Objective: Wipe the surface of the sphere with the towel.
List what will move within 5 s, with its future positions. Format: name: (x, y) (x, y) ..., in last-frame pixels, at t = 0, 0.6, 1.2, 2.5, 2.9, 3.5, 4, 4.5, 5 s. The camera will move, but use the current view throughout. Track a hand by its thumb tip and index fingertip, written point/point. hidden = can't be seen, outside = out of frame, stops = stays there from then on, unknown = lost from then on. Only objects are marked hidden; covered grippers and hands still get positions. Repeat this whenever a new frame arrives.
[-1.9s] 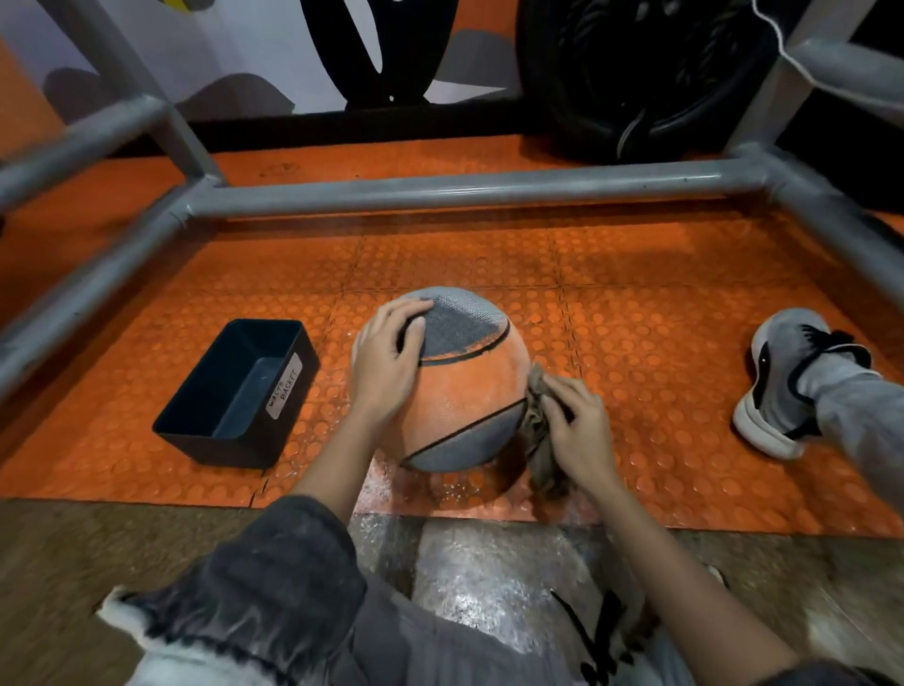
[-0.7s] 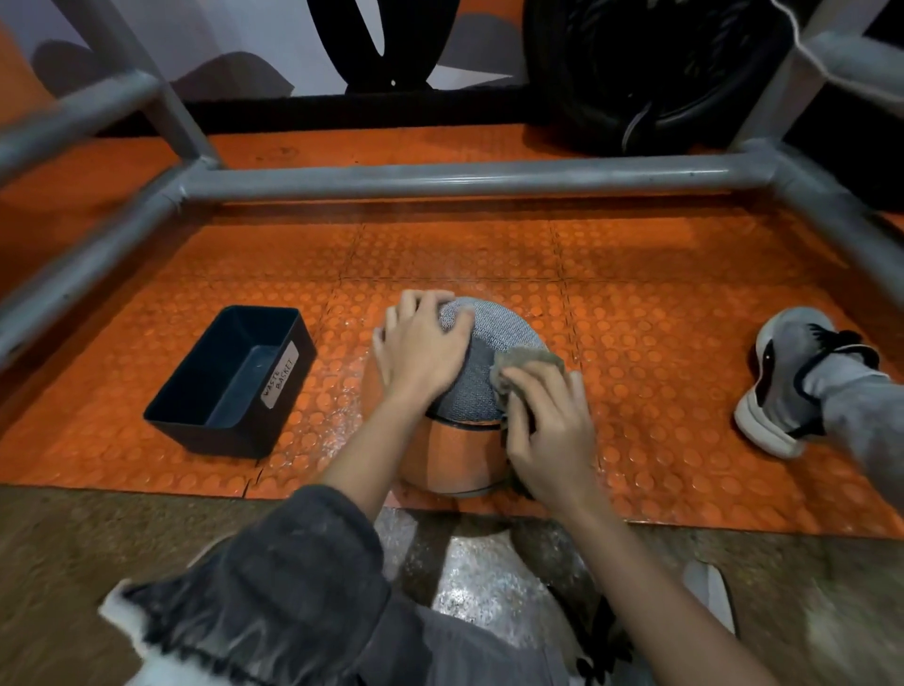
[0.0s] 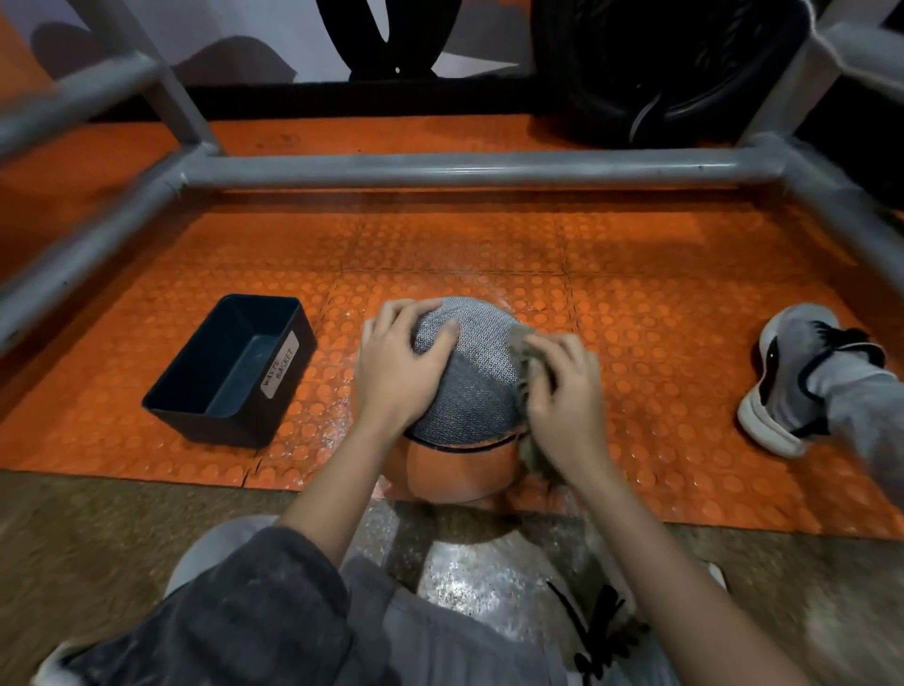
olive green towel: (530, 399) (550, 416) (560, 424) (511, 397) (512, 424) (507, 417) (510, 424) (539, 421) (546, 433)
left hand: (454, 314)/(445, 299) (457, 321)/(443, 302) (469, 325)/(451, 304) (463, 308)/(445, 293) (472, 308)/(451, 291) (469, 316)/(448, 297) (469, 311)/(446, 292) (473, 324)/(465, 299) (474, 329)/(462, 299)
right hand: (535, 358)/(518, 342) (552, 359)/(536, 342) (562, 365)/(545, 349) (513, 368)/(495, 350) (515, 361)/(497, 340) (506, 361)/(486, 341) (514, 358)/(494, 338) (550, 358)/(535, 336) (554, 366)/(537, 345)

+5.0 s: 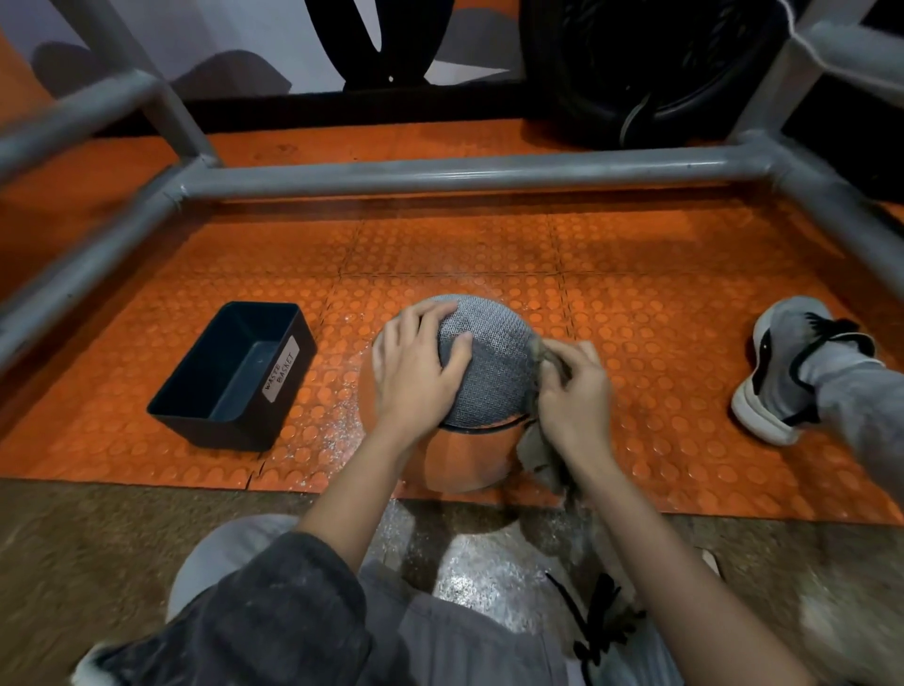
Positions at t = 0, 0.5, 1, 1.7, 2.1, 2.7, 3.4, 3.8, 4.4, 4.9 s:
orange and gray medicine ball: (458, 393) (458, 396) (458, 394) (464, 400) (465, 397) (473, 389) (481, 390) (485, 390) stops
olive green towel: (540, 427) (558, 432) (552, 417) (448, 357) (456, 357) (438, 372) (407, 385) (434, 374) (430, 365) (440, 372)
left hand: (467, 328)/(455, 299) (468, 341)/(456, 308) (481, 347)/(478, 319) (419, 344)/(412, 337) (473, 343)/(465, 320) (459, 352)/(458, 337) (404, 322)/(407, 318) (439, 311)/(442, 301) (439, 308)/(442, 304) (449, 316)/(451, 309)
right hand: (546, 362)/(529, 342) (566, 372)/(555, 353) (544, 347)/(538, 328) (500, 332)/(483, 304) (493, 320)/(479, 303) (482, 303)/(470, 284) (485, 319)/(476, 293) (496, 319)/(488, 294) stops

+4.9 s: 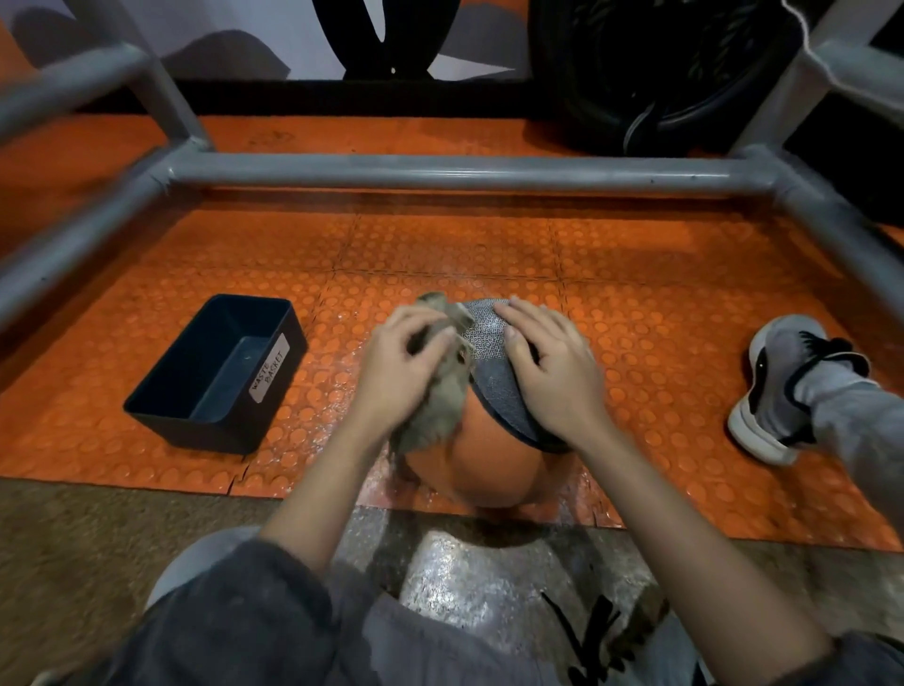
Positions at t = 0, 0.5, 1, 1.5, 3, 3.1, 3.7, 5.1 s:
orange and gray medicine ball: (493, 403) (494, 406) (495, 407) (502, 405) (498, 408) (506, 409) (506, 407) (525, 411)
olive green towel: (442, 382) (452, 396) (464, 409) (470, 408) (450, 389) (468, 400) (467, 392) (494, 399)
left hand: (454, 323)/(455, 315) (466, 338)/(467, 331) (501, 377)/(502, 365) (506, 375)/(509, 366) (459, 333)/(468, 327) (494, 361)/(498, 352) (491, 345)/(495, 332) (507, 341)/(512, 333)
right hand: (511, 328)/(495, 300) (510, 330)/(491, 306) (517, 329)/(493, 304) (529, 322)/(508, 301) (519, 330)/(499, 308) (527, 328)/(503, 307) (535, 329)/(511, 306) (524, 324)/(528, 299)

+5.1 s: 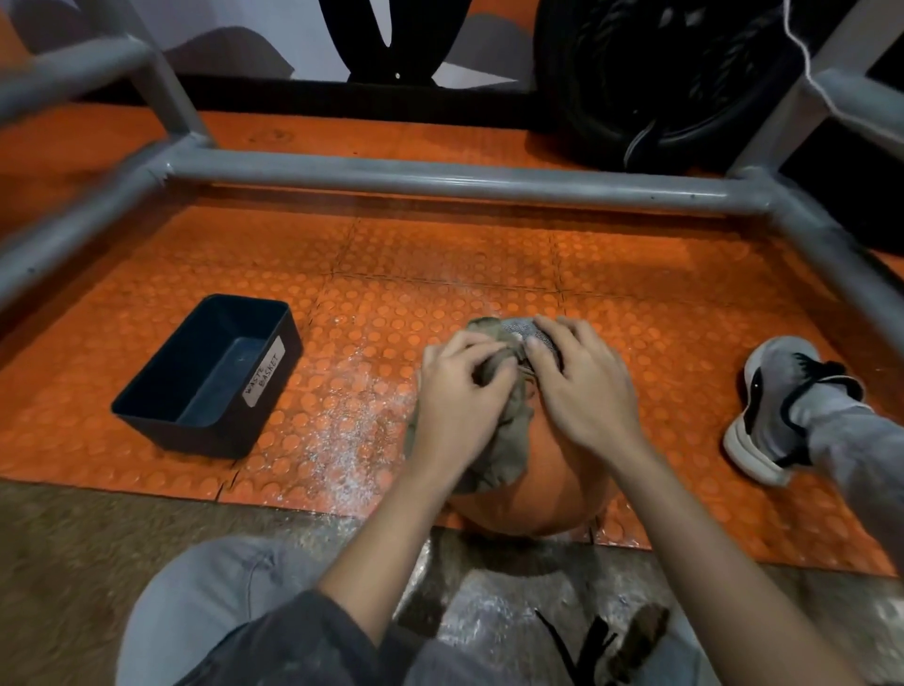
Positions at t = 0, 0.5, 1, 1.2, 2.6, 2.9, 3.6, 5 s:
orange and gray medicine ball: (527, 426) (539, 430) (540, 430) (544, 431) (534, 433) (530, 432) (524, 440) (525, 439)
olive green towel: (496, 413) (507, 425) (484, 422) (517, 421) (483, 426) (446, 412) (440, 416) (449, 412)
left hand: (511, 355)/(517, 347) (528, 379)/(534, 369) (482, 355)/(491, 352) (535, 364)/(539, 352) (479, 360)/(489, 353) (454, 346)/(467, 338) (448, 350)/(461, 341) (459, 349)/(469, 343)
right hand: (529, 339)/(532, 313) (553, 338)/(547, 317) (569, 342)/(562, 317) (573, 343)/(565, 319) (553, 349)/(544, 323) (549, 351)/(540, 324) (529, 364)/(517, 335) (535, 355)/(521, 332)

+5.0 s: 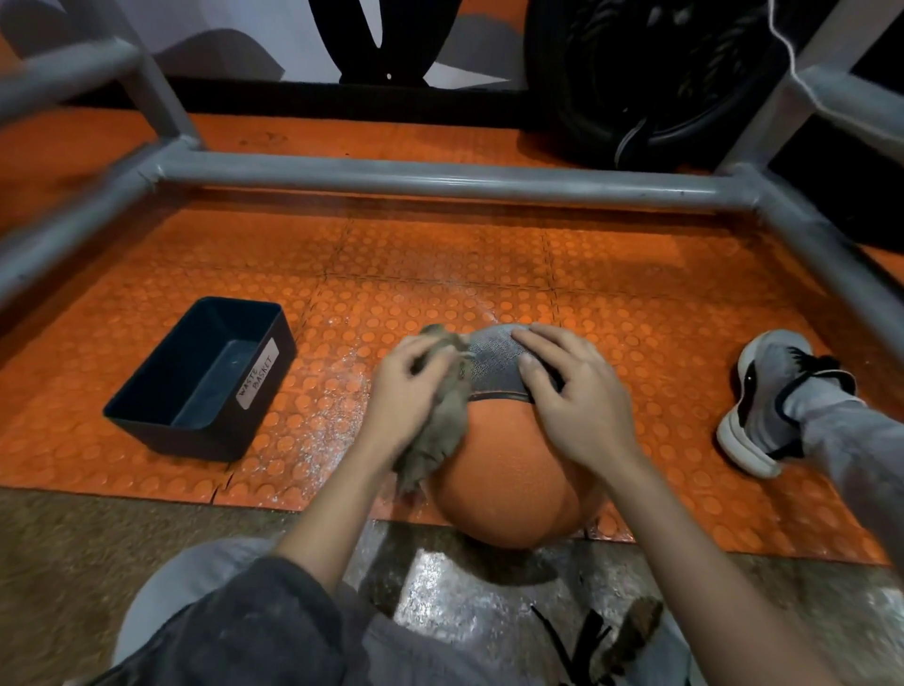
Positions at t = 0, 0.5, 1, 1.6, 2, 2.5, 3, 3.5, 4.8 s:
olive green towel: (442, 410) (468, 406) (483, 410) (469, 414) (417, 433) (421, 418) (428, 394) (426, 399) (434, 382)
left hand: (451, 347)/(461, 340) (490, 380)/(489, 347) (497, 365)/(494, 346) (468, 347)/(477, 349) (409, 375)/(417, 372) (420, 358)/(427, 357) (438, 338)/(448, 344) (440, 343)/(449, 345) (452, 330)/(460, 341)

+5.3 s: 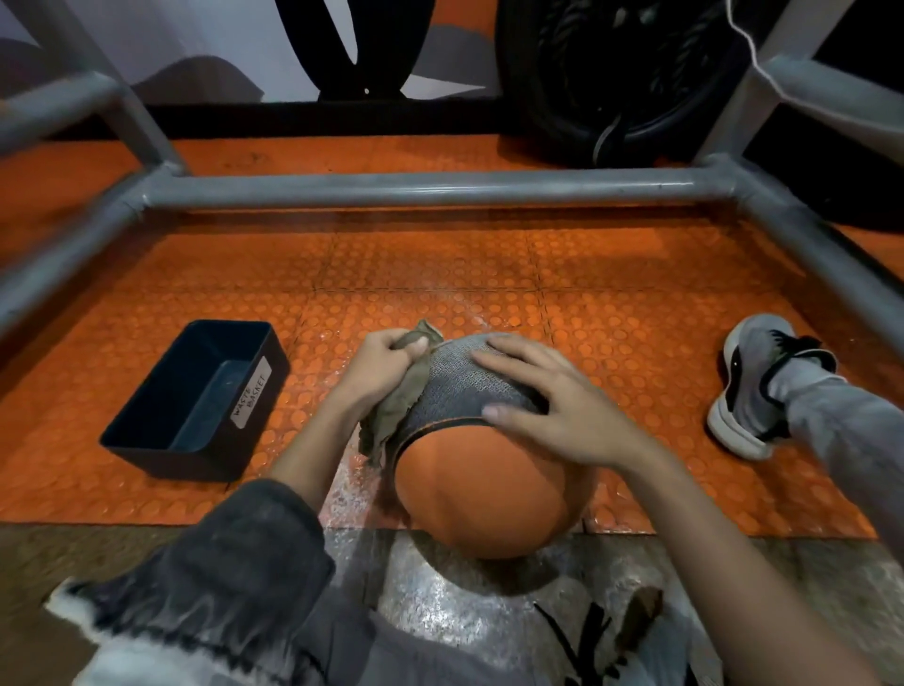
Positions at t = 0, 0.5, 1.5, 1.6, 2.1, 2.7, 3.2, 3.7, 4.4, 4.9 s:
orange and gray medicine ball: (493, 444) (497, 445) (484, 445) (480, 446) (468, 460) (471, 452) (476, 446) (471, 449) (474, 445) (465, 449)
olive green towel: (400, 393) (447, 437) (438, 424) (427, 425) (424, 336) (420, 421) (433, 432) (410, 401) (415, 400) (401, 393)
left hand: (423, 340)/(431, 350) (484, 395)/(487, 391) (467, 386)/(475, 378) (455, 372)/(459, 366) (432, 333)/(431, 330) (442, 369)/(447, 359) (459, 395)/(464, 388) (423, 354)/(426, 348) (425, 350)/(427, 352) (414, 340)/(417, 337)
right hand: (479, 410)/(467, 345) (476, 454)/(486, 330) (442, 444)/(477, 328) (441, 465)/(476, 328) (456, 487)/(470, 339) (449, 459)/(474, 334) (446, 447)/(480, 331) (448, 449)/(484, 332) (446, 430)/(494, 329) (463, 478)/(482, 345)

